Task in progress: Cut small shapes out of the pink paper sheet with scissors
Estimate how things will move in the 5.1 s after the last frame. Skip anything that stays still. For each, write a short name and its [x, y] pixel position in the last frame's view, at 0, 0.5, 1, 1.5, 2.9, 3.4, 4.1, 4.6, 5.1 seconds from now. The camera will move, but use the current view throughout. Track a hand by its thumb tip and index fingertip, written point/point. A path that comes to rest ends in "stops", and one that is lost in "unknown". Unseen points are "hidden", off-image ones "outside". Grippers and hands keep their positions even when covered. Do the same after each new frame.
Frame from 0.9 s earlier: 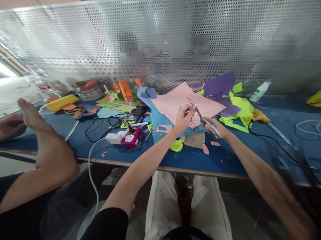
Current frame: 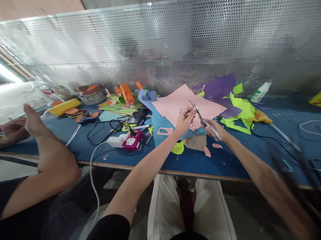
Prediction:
silver metal scissors: [202, 119] [209, 112] [220, 109] [216, 110] [205, 112] [214, 111] [212, 112] [213, 112] [210, 112]
small pink paper cutout: [194, 111] [191, 110] [194, 111] [202, 118] [200, 120] [205, 118] [203, 118] stops
left hand: [197, 109]/[194, 115] [193, 108]/[192, 113] [195, 111]/[194, 114] [203, 118]/[200, 121] [199, 120]/[197, 117] [202, 118]/[199, 127] [203, 119]/[200, 127] [200, 116]/[198, 124] [201, 117]/[198, 126]
right hand: [204, 127]/[205, 130] [204, 119]/[209, 114] [208, 114]/[213, 113] [202, 117]/[210, 117] [200, 119]/[203, 118] [202, 118]/[205, 113] [201, 121]/[202, 116] [202, 119]/[204, 112] [201, 120]/[203, 113]

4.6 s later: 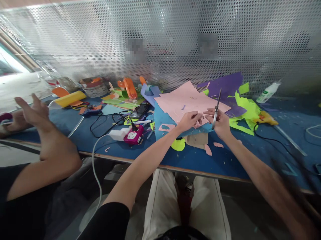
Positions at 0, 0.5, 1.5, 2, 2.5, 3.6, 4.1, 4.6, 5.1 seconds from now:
silver metal scissors: [217, 110] [214, 110] [213, 111] [213, 111] [214, 111] [183, 142] [209, 137] [209, 112] [202, 117]
small pink paper cutout: [204, 115] [204, 115] [205, 118] [204, 118] [205, 117] [196, 114] [194, 110] [192, 108] [189, 109]
left hand: [203, 114]/[201, 122] [203, 114]/[200, 123] [204, 118]/[200, 124] [205, 117]/[202, 122] [204, 117]/[201, 123] [198, 115]/[197, 118] [195, 110]/[195, 113] [192, 107]/[192, 112] [191, 107]/[191, 112]
right hand: [205, 117]/[207, 110] [203, 118]/[206, 111] [204, 118]/[206, 113] [203, 119]/[205, 112] [204, 119]/[205, 113] [189, 144]/[180, 132] [197, 137]/[194, 107] [206, 118]/[217, 120] [199, 128]/[201, 108]

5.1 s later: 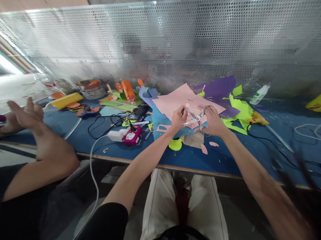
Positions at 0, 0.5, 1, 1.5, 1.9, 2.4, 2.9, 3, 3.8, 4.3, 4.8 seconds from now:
silver metal scissors: [198, 118] [210, 115] [213, 106] [210, 104] [199, 122] [240, 117] [228, 111] [228, 108] [207, 111] [207, 112] [193, 119]
right hand: [195, 128]/[197, 110] [196, 133]/[200, 104] [199, 117]/[205, 106] [205, 113]/[210, 115] [200, 120]/[197, 108] [219, 116]/[239, 89] [242, 99]/[217, 104] [231, 100]/[212, 108] [199, 123]/[204, 104] [204, 117]/[202, 102] [193, 121]/[189, 108]

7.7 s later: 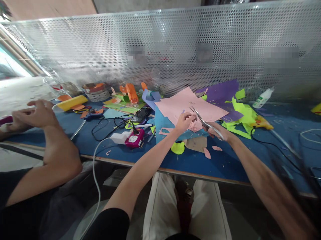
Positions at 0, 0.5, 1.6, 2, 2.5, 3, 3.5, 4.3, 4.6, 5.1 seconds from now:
silver metal scissors: [204, 123] [204, 123] [204, 123] [204, 123] [205, 123] [205, 123] [205, 123] [207, 116] [210, 116] [210, 114]
small pink paper cutout: [195, 117] [196, 117] [195, 117] [195, 117] [194, 118] [195, 118] [195, 119] [199, 118] [203, 120] hidden
left hand: [196, 116]/[196, 121] [196, 117]/[195, 121] [195, 117]/[194, 123] [194, 116]/[193, 122] [195, 116]/[189, 122] [195, 117]/[190, 123] [196, 118]/[192, 124] [201, 117]/[200, 123] [204, 120]/[202, 126] [220, 149]/[217, 145]
right hand: [208, 129]/[207, 131] [203, 129]/[209, 132] [208, 127]/[207, 132] [203, 128]/[208, 131] [208, 128]/[207, 132] [206, 129]/[206, 132] [207, 128]/[206, 132] [209, 119]/[210, 118] [205, 120]/[203, 121] [215, 115]/[214, 117]

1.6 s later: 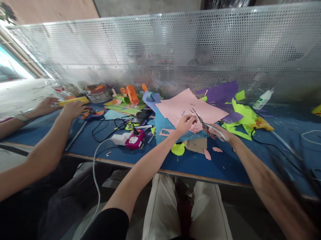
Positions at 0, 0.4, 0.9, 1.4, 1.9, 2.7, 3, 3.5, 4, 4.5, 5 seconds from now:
silver metal scissors: [204, 124] [204, 124] [205, 124] [205, 124] [205, 124] [207, 118] [210, 117] stops
small pink paper cutout: [195, 119] [195, 118] [194, 119] [195, 119] [196, 120] [199, 119] [203, 121] hidden hidden hidden hidden
small pink paper scrap: hidden hidden hidden hidden hidden hidden hidden [236, 147] [236, 147] [236, 147] [223, 133]
left hand: [195, 118]/[194, 124] [195, 117]/[193, 123] [195, 118]/[190, 123] [195, 119]/[190, 124] [196, 119]/[192, 125] [201, 118]/[201, 125] [204, 121]/[202, 127] [221, 150]/[217, 146] [220, 149]/[216, 148] [217, 146]/[215, 147] [215, 130]/[215, 130]
right hand: [208, 129]/[207, 133] [203, 129]/[209, 133] [208, 129]/[207, 133] [206, 130]/[206, 133] [207, 129]/[207, 133] [209, 120]/[210, 119] [205, 121]/[203, 122] [215, 116]/[214, 118] unknown

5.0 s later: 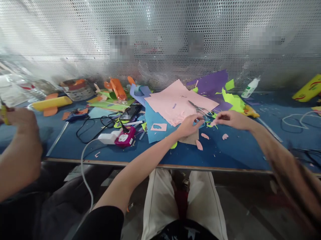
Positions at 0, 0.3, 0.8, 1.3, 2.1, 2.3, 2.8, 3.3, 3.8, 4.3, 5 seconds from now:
small pink paper scrap: [213, 123] [197, 115] [197, 114] [196, 112] [195, 112] [195, 111] [195, 111] [196, 112] [195, 111] [196, 112] [194, 109]
left hand: [205, 121]/[205, 121] [195, 112]/[195, 119] [193, 114]/[195, 116] [191, 113]/[191, 115] [191, 113]/[193, 116] [191, 113]/[193, 116] [194, 113]/[194, 115] [193, 112]/[194, 114] [192, 110]/[192, 110] [194, 113]/[194, 110] [193, 110]/[193, 107]
right hand: [214, 123]/[215, 124] [195, 116]/[197, 117] [198, 114]/[199, 115] [198, 112]/[196, 112] [194, 113]/[197, 110] [194, 114]/[195, 110] [195, 111]/[194, 111] [197, 112]/[194, 112] [196, 114]/[192, 111] [197, 113]/[195, 113] [196, 109]/[194, 112]

